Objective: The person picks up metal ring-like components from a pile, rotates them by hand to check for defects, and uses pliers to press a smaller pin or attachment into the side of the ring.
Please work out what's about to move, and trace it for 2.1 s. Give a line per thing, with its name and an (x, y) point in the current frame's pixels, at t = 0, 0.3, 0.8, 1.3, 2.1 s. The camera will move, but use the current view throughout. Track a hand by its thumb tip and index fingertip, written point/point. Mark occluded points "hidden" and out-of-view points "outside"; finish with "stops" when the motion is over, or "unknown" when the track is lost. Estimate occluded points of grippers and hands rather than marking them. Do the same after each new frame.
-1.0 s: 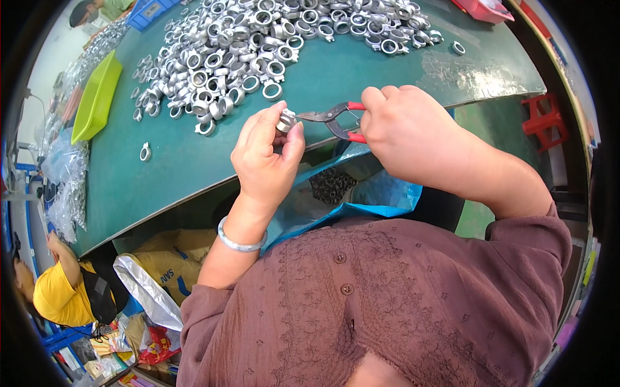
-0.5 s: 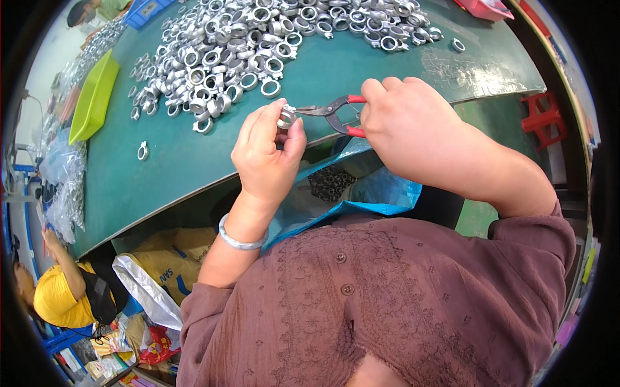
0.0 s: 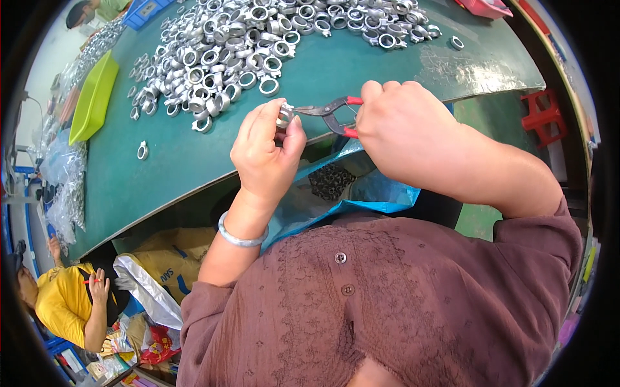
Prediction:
red-handled pliers: (333, 113) (326, 105) (342, 106) (356, 107) (337, 127)
silver metal ring: (284, 115) (279, 114) (272, 120) (279, 124) (283, 128)
left hand: (292, 118)/(283, 99) (290, 117)/(280, 99) (275, 118)/(269, 103) (288, 131)/(280, 110) (293, 137)/(280, 109)
right hand: (374, 135)/(382, 127) (371, 124)/(372, 117) (397, 53)/(401, 56) (383, 138)/(395, 129) (373, 142)/(375, 135)

